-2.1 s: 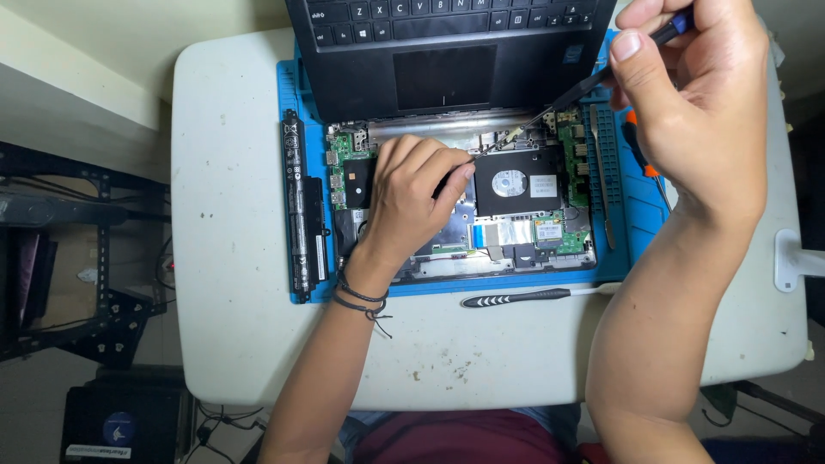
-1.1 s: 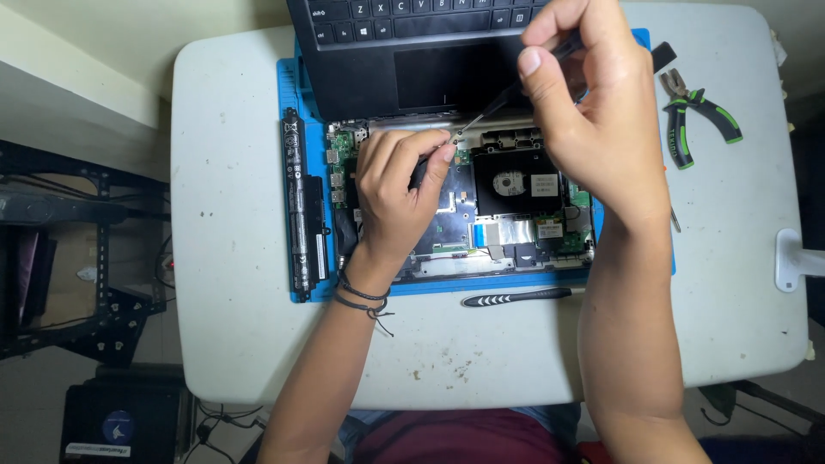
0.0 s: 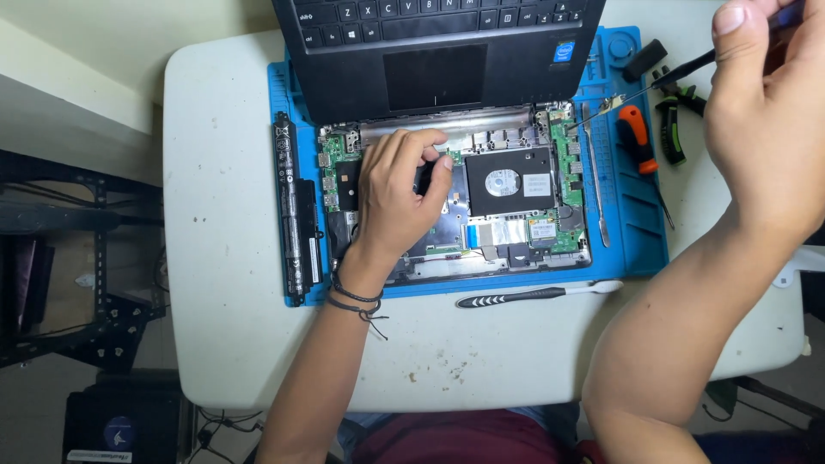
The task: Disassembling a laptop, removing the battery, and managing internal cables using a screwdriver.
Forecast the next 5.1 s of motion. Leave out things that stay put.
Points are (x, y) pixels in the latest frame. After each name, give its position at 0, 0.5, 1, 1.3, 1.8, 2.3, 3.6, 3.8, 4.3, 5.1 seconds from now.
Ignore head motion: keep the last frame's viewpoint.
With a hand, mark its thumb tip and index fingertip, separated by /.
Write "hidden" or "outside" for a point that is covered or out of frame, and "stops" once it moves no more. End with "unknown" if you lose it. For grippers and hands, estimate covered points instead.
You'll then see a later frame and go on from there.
black precision screwdriver with blue cap: (690, 67) (691, 75) (688, 74) (675, 74) (654, 92) (653, 87) (672, 82) (666, 82) (678, 83) (679, 82)
left hand: (441, 159)/(445, 144) (439, 161)/(447, 148) (440, 162)/(448, 151) (440, 162)/(448, 154) (440, 163)/(448, 154) (439, 163)/(447, 156) (441, 163)/(448, 158) (441, 163)/(448, 157) (441, 164)/(447, 159) (442, 165)/(447, 166)
right hand: (743, 6)/(749, 20) (741, 12)/(743, 30) (739, 12)/(746, 22) (702, 28)/(713, 31) (692, 54)/(672, 46) (696, 60)/(686, 33) (711, 29)/(719, 40) (703, 51)/(702, 54) (711, 43)/(722, 39) (698, 46)/(731, 17)

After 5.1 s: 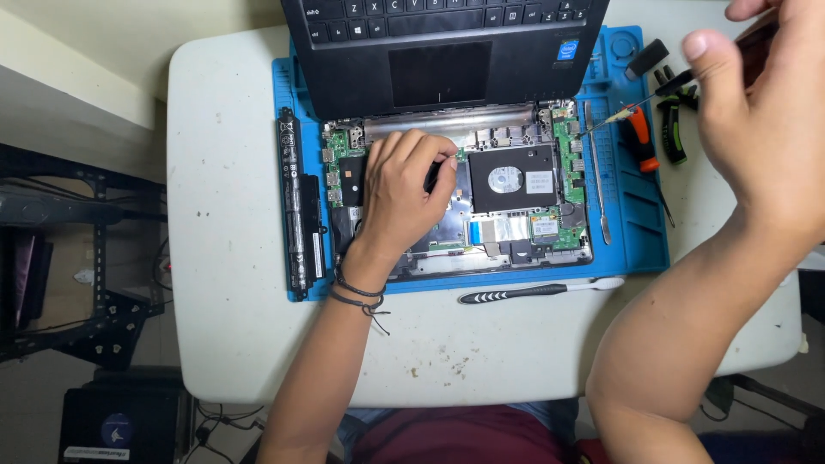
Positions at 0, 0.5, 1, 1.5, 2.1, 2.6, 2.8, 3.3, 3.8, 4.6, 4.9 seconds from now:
black precision screwdriver with blue cap: (682, 79) (681, 82) (678, 90) (680, 88) (687, 89) (686, 88) (692, 85) (613, 89) (693, 81) (676, 92) (681, 90)
left hand: (446, 160)/(452, 161) (446, 161)/(451, 161) (446, 163)/(452, 164) (446, 162)/(452, 164) (446, 163)/(452, 164) (445, 163)/(451, 165) (446, 163)/(452, 164) (477, 176)/(470, 155) (461, 170)/(466, 160) stops
right hand: (702, 43)/(734, 14) (718, 44)/(728, 22) (707, 76)/(725, 31) (718, 70)/(733, 42) (725, 49)/(742, 51) (735, 58)/(744, 42) (742, 52)/(755, 37) (663, 46)/(689, 29) (747, 37)/(759, 22) (705, 74)/(717, 41) (713, 60)/(729, 38)

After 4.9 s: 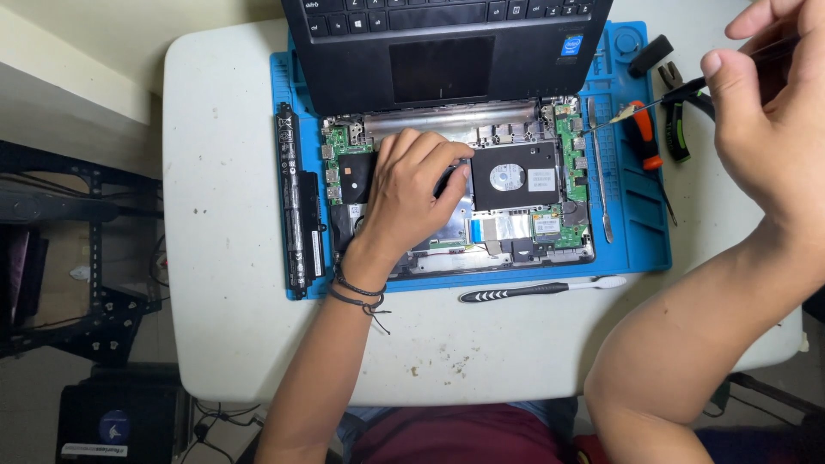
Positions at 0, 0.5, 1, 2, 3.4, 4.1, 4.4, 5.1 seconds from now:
black precision screwdriver with blue cap: (690, 86) (682, 87) (611, 87) (562, 95) (637, 83) (677, 100) stops
right hand: (722, 56)/(739, 33) (724, 54)/(750, 31) (642, 57)/(677, 23) (582, 66)/(605, 38) (676, 42)/(696, 17) (712, 59)/(725, 38) (705, 63)/(720, 40) (702, 66)/(716, 42)

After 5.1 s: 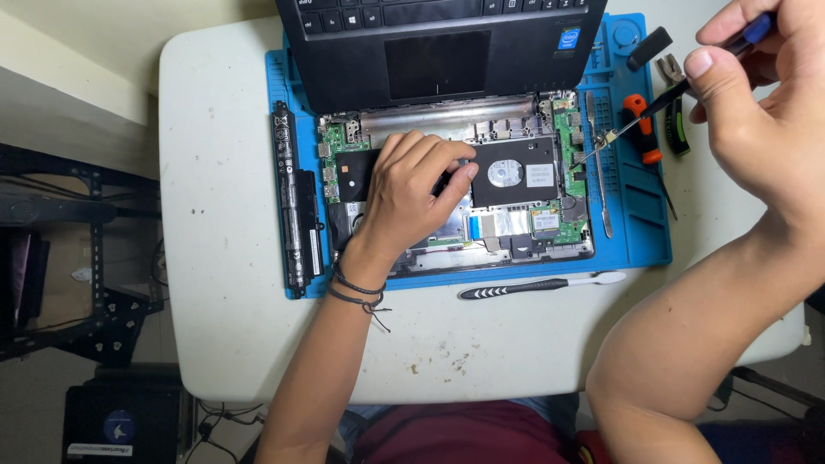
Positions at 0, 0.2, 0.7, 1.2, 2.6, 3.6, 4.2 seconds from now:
black precision screwdriver with blue cap: (672, 94) (672, 94) (665, 97) (667, 113) (673, 119) (662, 118) (661, 118)
right hand: (700, 57)/(715, 32) (699, 59)/(714, 33) (683, 63)/(704, 46) (694, 83)/(688, 82) (694, 92)/(708, 76) (692, 99)/(685, 84) (671, 81)/(703, 69)

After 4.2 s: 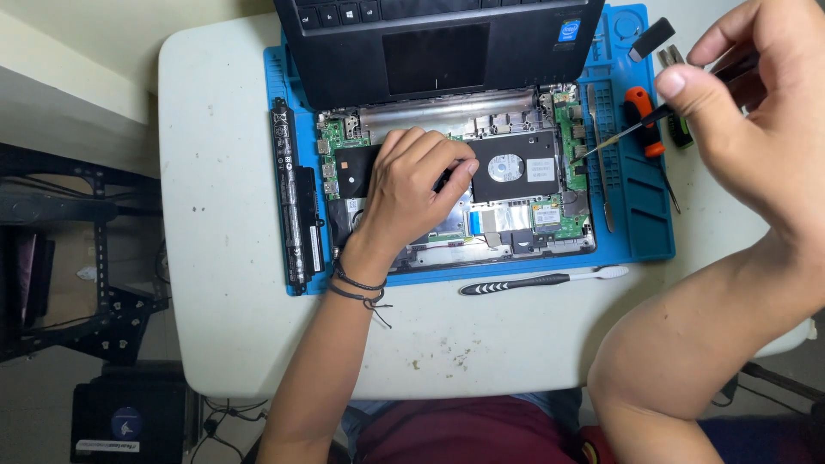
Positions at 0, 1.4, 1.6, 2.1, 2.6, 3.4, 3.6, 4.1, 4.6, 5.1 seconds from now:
black precision screwdriver with blue cap: (661, 111) (669, 115) (679, 112) (673, 111) (678, 110) (665, 93) (623, 88) (609, 89) (601, 86) (526, 110)
left hand: (471, 162)/(468, 168) (470, 162)/(467, 169) (470, 163)/(466, 170) (469, 163)/(466, 171) (469, 162)/(465, 171) (482, 174)/(476, 151) (472, 163)/(474, 161) (476, 165)/(470, 151) (459, 149)/(462, 149) (471, 156)/(467, 148)
right hand: (671, 74)/(704, 60) (699, 101)/(710, 60) (717, 57)/(720, 59) (704, 59)/(711, 60) (706, 63)/(719, 59) (726, 57)/(732, 40) (662, 56)/(689, 30) (642, 57)/(670, 27) (639, 44)/(661, 25) (548, 78)/(565, 68)

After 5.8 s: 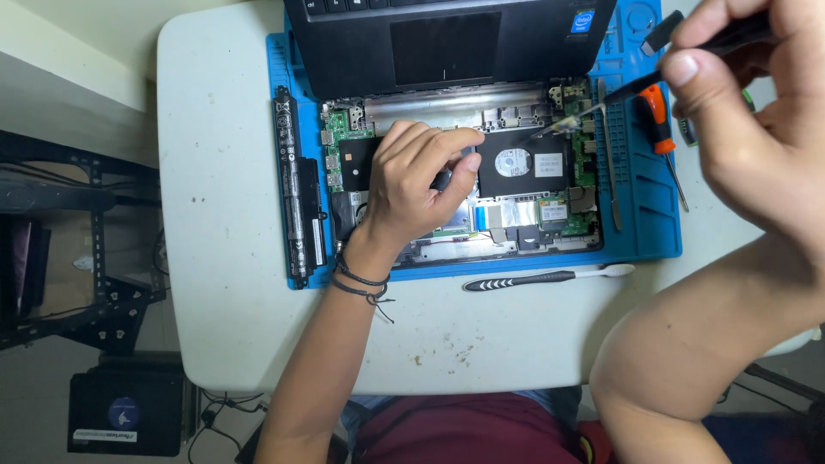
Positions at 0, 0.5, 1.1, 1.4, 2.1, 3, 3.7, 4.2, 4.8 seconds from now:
black precision screwdriver with blue cap: (642, 82) (647, 118) (536, 108) (523, 80) (557, 106) (556, 112) stops
left hand: (473, 155)/(477, 144) (481, 161)/(485, 145) (494, 168)/(488, 150) (477, 157)/(477, 142) (471, 153)/(477, 139) stops
right hand: (676, 54)/(686, 41) (666, 84)/(686, 69) (557, 84)/(570, 69) (587, 93)/(594, 89) (572, 131)/(577, 150) (572, 114)/(611, 154) (578, 125)/(589, 144) (590, 114)/(599, 141) (595, 113)/(606, 142)

